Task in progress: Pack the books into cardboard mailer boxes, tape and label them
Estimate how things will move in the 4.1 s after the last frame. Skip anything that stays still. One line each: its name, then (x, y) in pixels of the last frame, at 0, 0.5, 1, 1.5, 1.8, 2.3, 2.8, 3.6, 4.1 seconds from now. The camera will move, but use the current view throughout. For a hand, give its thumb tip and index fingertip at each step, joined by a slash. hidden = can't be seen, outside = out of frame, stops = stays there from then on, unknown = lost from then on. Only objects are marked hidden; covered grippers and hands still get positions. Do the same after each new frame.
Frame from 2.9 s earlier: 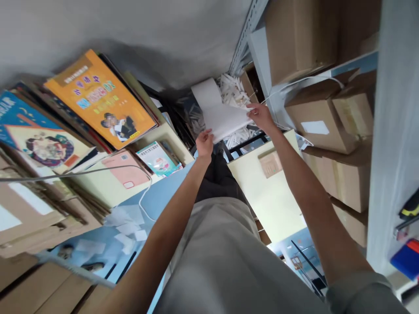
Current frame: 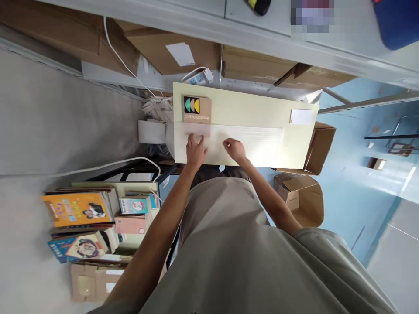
white foam wrapping sheet: (229, 143) (231, 143) (232, 143) (248, 143) (248, 143) (248, 143) (253, 142) stops
brown book with colorful logo: (197, 113) (197, 111) (202, 107) (258, 127) (262, 146) (254, 144) stops
left hand: (208, 149)/(204, 136) (193, 122)/(185, 114) (192, 108)/(189, 105) (247, 125)/(239, 125) (258, 142)/(248, 143) (249, 141)/(242, 141) (248, 140)/(241, 141) (251, 145)/(248, 147) (250, 150)/(248, 149)
right hand: (225, 142)/(223, 143) (210, 135)/(211, 140) (208, 136)/(213, 141) (252, 138)/(248, 143) (270, 147)/(265, 148) (265, 148)/(262, 147) (277, 143)/(275, 148) (251, 144)/(252, 147) (261, 133)/(264, 134)

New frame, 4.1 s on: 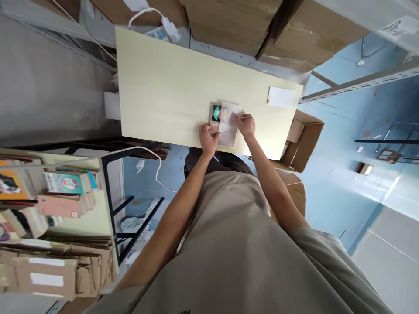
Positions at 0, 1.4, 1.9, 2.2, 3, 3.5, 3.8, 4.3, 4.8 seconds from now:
white foam wrapping sheet: (227, 125) (220, 118) (198, 112) (192, 116) (187, 121) (189, 117) stops
brown book with colorful logo: (223, 123) (218, 117) (197, 112) (191, 116) (187, 120) (189, 117) stops
yellow and black utility knife: outside outside outside outside outside outside outside (180, 92) (197, 127)
left hand: (220, 133)/(216, 131) (229, 136)/(220, 120) (199, 133)/(196, 133) (192, 136)/(192, 137) (175, 124)/(178, 111) outside outside (170, 124)/(179, 109) (183, 133)/(183, 114)
right hand: (234, 114)/(238, 117) (226, 125)/(220, 109) (195, 107)/(197, 94) (184, 101)/(190, 95) (188, 103)/(187, 97) outside outside (172, 102)/(182, 83) (191, 135)/(197, 124)

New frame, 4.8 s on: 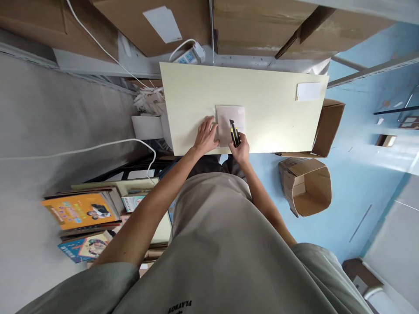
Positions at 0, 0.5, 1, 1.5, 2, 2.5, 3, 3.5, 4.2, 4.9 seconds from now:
yellow and black utility knife: (234, 133) (219, 122) (216, 119) (215, 118) (215, 123) (216, 133) (217, 144) (219, 154) (247, 34) outside
left hand: (223, 141)/(220, 124) (217, 132)/(214, 111) (214, 130)/(214, 109) (214, 130)/(214, 110) (215, 131)/(214, 110) (216, 132)/(214, 109) (216, 132)/(215, 108) (219, 132)/(216, 109) (216, 102)/(221, 78) (210, 116)/(212, 111)
right hand: (232, 141)/(235, 131) (219, 129)/(221, 114) (216, 125)/(219, 110) (215, 125)/(218, 111) (214, 129)/(217, 116) (217, 142)/(218, 126) (218, 153)/(218, 137) (220, 163)/(221, 150) (235, 69)/(249, 27) (233, 78)/(234, 66)

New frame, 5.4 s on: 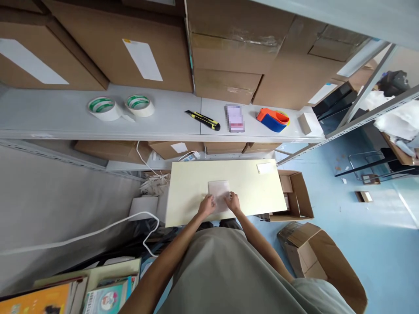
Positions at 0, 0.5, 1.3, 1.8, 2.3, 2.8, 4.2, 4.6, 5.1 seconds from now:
white foam wrapping sheet: (219, 195) (223, 197) (269, 168) (266, 156) (261, 177) (231, 178) (188, 174) (192, 178) (192, 178)
brown book with colorful logo: (219, 195) (223, 197) (269, 168) (266, 156) (260, 177) (231, 178) (188, 174) (192, 178) (192, 178)
left hand: (214, 204)/(214, 199) (220, 204)/(217, 195) (256, 171)/(247, 169) (261, 172)/(256, 169) (240, 176)/(231, 174) (220, 181)/(208, 174) (180, 201)/(180, 195) (155, 294)/(150, 293) outside
right hand: (225, 198)/(228, 193) (224, 195)/(229, 195) (279, 168)/(269, 157) (267, 176)/(258, 165) (275, 168)/(261, 174) (244, 171)/(240, 178) (184, 192)/(184, 184) (162, 268)/(160, 249) outside

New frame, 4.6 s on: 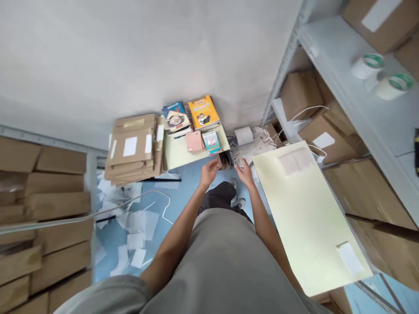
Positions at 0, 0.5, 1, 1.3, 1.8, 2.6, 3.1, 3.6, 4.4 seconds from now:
cardboard mailer box: (132, 142) (132, 142) (127, 145) (122, 140) (100, 132) (246, 186) (314, 213) (325, 221) (332, 223)
left hand: (220, 164)/(218, 161) (146, 165)/(142, 166) (127, 154)/(127, 160) (121, 152)/(120, 157) (87, 149)/(92, 157) (220, 176)/(222, 170) (296, 184)/(293, 178) (308, 189)/(304, 191) (313, 198)/(302, 187)
right hand: (233, 163)/(239, 157) (171, 166)/(178, 157) (146, 165)/(157, 158) (141, 158)/(154, 153) (130, 155)/(145, 149) (272, 222)/(286, 220) (321, 252)/(323, 253) (335, 253)/(325, 238) (347, 243)/(339, 242)

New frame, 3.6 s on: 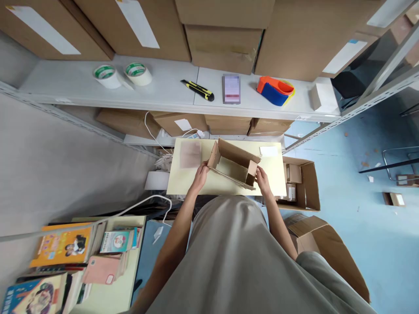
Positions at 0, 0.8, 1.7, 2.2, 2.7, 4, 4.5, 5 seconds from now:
orange and blue tape dispenser: (275, 91) (275, 91) (275, 91) (275, 91) (275, 91) (273, 88) (242, 133) (226, 154)
left hand: (208, 163)/(210, 165) (214, 165)/(206, 166) (217, 171)/(211, 163) (214, 171)/(213, 162) (215, 166)/(214, 164) (267, 103)/(273, 98) (233, 149)/(232, 147) (215, 157)/(217, 158)
right hand: (256, 167)/(251, 165) (249, 158)/(253, 159) (253, 168)/(253, 162) (249, 166)/(252, 160) (253, 162)/(252, 161) (270, 99)/(275, 89) (239, 142)/(243, 140) (225, 161)/(229, 159)

